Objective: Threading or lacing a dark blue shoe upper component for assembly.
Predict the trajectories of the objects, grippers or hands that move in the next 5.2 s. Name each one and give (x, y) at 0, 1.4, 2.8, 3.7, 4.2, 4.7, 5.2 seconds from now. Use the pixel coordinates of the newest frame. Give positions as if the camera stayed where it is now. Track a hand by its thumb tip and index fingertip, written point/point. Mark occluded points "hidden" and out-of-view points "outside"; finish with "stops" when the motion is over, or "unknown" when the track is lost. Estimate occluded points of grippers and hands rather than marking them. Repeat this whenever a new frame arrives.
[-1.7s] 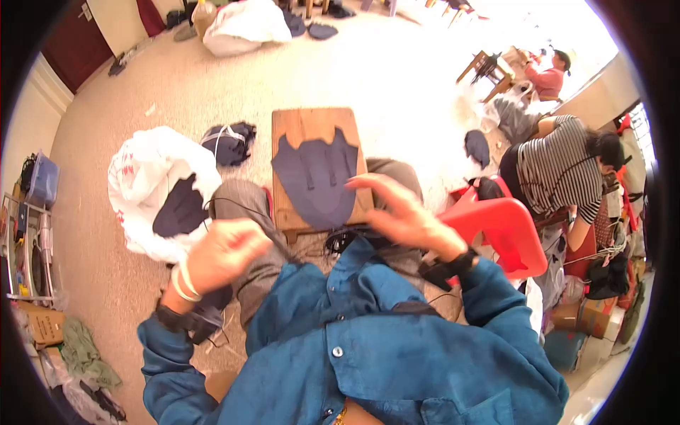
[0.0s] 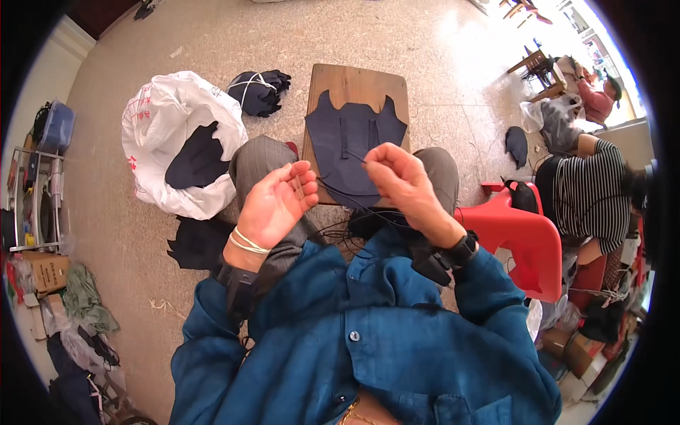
thin dark shoelace: (356, 197) (349, 175) (338, 178) (337, 177) (344, 183) (317, 164) (339, 193)
small metal lacing needle: (300, 187) (328, 161) (321, 166) (320, 166) (332, 171) (311, 133) (410, 114)
left hand: (289, 167)/(304, 165) (320, 167)/(327, 160) (312, 170)/(319, 168) (313, 167)/(318, 166) (327, 173)/(331, 171) (294, 132)/(309, 137) (235, 213)/(235, 216)
right hand: (368, 164)/(367, 167) (342, 161)/(343, 169) (336, 178)/(337, 177) (343, 179)/(343, 178) (343, 181)/(341, 182) (343, 198)/(332, 216) (418, 118)/(400, 113)

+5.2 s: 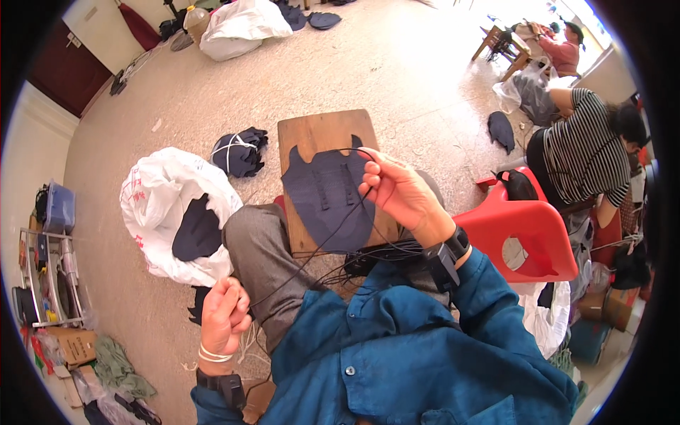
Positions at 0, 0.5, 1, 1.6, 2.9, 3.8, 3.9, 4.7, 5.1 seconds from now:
thin dark shoelace: (319, 249) (356, 238) (301, 236) (343, 208) (328, 215) (301, 210) stops
small metal lacing needle: (367, 155) (420, 143) (282, 241) (322, 198) stops
left hand: (234, 284)/(235, 286) (249, 303)/(247, 306) (277, 227)/(285, 228) (320, 205)/(313, 178) (314, 231)/(314, 230) (311, 225)/(314, 224) (311, 226)/(314, 225) stops
right hand: (377, 154)/(359, 154) (426, 138)/(413, 136) (318, 234)/(310, 238) (354, 204)/(353, 209) (348, 203)/(344, 213) (338, 228)/(334, 227) (336, 228)/(332, 227) (338, 233)/(335, 229) (337, 237)/(334, 231)

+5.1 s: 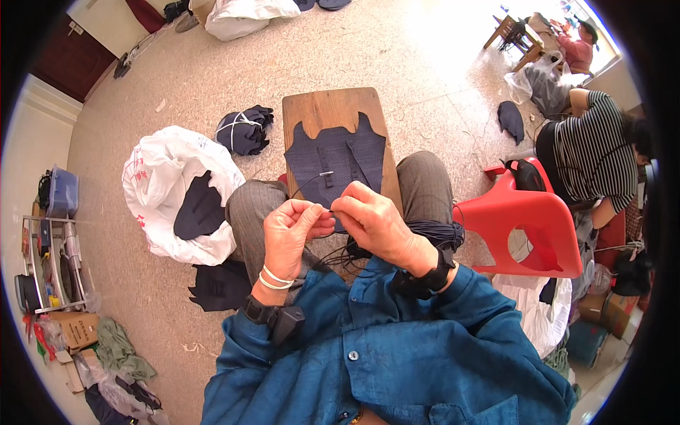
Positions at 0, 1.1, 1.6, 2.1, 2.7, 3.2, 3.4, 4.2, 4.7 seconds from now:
right hand: (341, 215)/(338, 208) (340, 208)/(340, 211) (339, 209)/(341, 210) (339, 209)/(342, 208) (338, 214)/(341, 215) (336, 218)/(336, 225) (337, 217)/(338, 214) (342, 220)/(342, 219) (342, 220)/(342, 220)

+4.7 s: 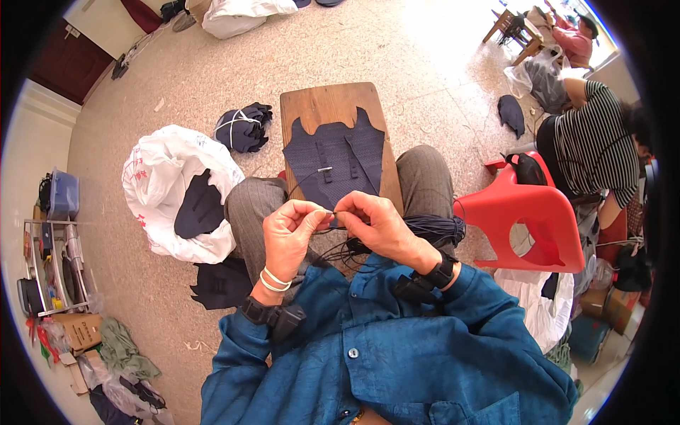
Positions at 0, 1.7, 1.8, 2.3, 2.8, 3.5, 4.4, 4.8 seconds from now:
thin dark shoelace: (300, 183) (302, 180) (302, 180) (301, 178) (358, 171) (346, 167) (344, 160) (343, 158)
small metal lacing needle: (327, 212) (330, 212) (330, 212) (335, 206) (349, 173) (336, 177) hidden hidden
left hand: (321, 210)/(322, 210) (322, 208)/(325, 209) (322, 208)/(325, 210) (329, 206)/(329, 203) (314, 175)/(312, 170) (312, 182)/(311, 176) (317, 174)/(316, 171) (308, 171)/(307, 170)
right hand: (341, 215)/(341, 215) (343, 213)/(343, 214) (343, 214)/(342, 215) (343, 207)/(344, 205) (359, 175)/(354, 172) (347, 176)/(345, 173) (337, 169)/(334, 168) (336, 167)/(330, 167)

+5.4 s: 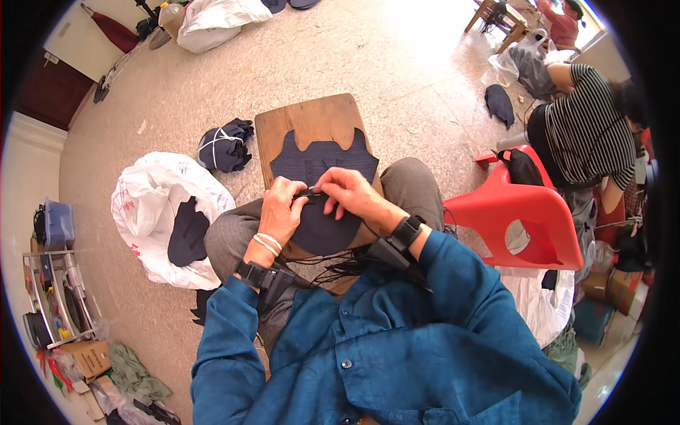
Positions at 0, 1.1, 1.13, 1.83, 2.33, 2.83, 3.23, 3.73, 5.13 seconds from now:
thin dark shoelace: (319, 191) (328, 182) (328, 182) (330, 181) (335, 190) (336, 185) (333, 183) (334, 183) (315, 209)
small metal lacing needle: hidden hidden hidden hidden hidden hidden (325, 195) hidden (309, 202)
small metal lacing needle: (316, 190) (341, 200) (341, 200) (342, 198) hidden hidden hidden hidden hidden
left hand: (304, 198)/(303, 192) (331, 207)/(329, 195) (331, 207)/(330, 195) (332, 206)/(331, 194) (330, 206)/(330, 193) (329, 197)/(329, 191) (316, 192)/(314, 190) (326, 192)/(325, 191) (299, 203)/(295, 203)
right hand: (325, 185)/(320, 188) (352, 199)/(354, 199) (352, 199)/(354, 199) (350, 200)/(350, 197) (346, 200)/(346, 196) (351, 194)/(345, 188) (355, 190)/(345, 186) (353, 190)/(343, 185) (333, 182)/(326, 186)

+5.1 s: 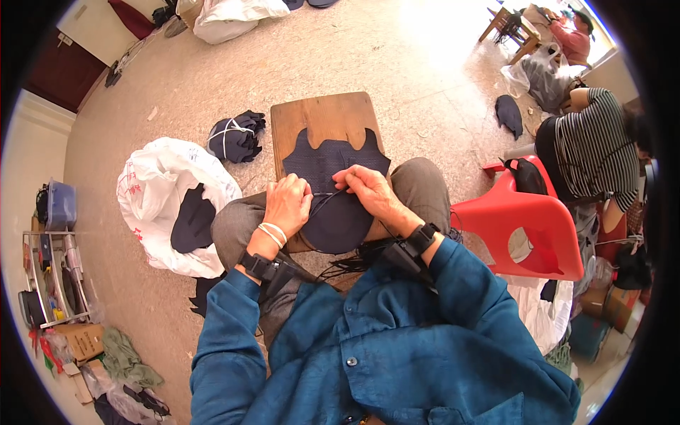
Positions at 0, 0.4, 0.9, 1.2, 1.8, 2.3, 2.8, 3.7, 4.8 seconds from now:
thin dark shoelace: (325, 202) (335, 201) (326, 205) (324, 211) (328, 214) (340, 212) (337, 206) (330, 205) (328, 184)
small metal lacing needle: (321, 194) (329, 193) (326, 194) hidden hidden hidden hidden (328, 180) (323, 140)
left hand: (310, 195)/(306, 195) (318, 197)/(315, 192) (320, 193)/(316, 195) (316, 198)/(313, 195) (323, 198)/(320, 194) (337, 198)/(336, 191) (336, 191)/(332, 191) (324, 201)/(323, 187) (345, 245)/(350, 227)
right hand: (345, 176)/(338, 180) (345, 172)/(338, 173) (335, 195)/(337, 192) (335, 196)/(337, 192) (337, 196)/(339, 193) (344, 188)/(345, 188) (345, 187)/(340, 187) (333, 191)/(337, 190) (327, 152)/(328, 164)

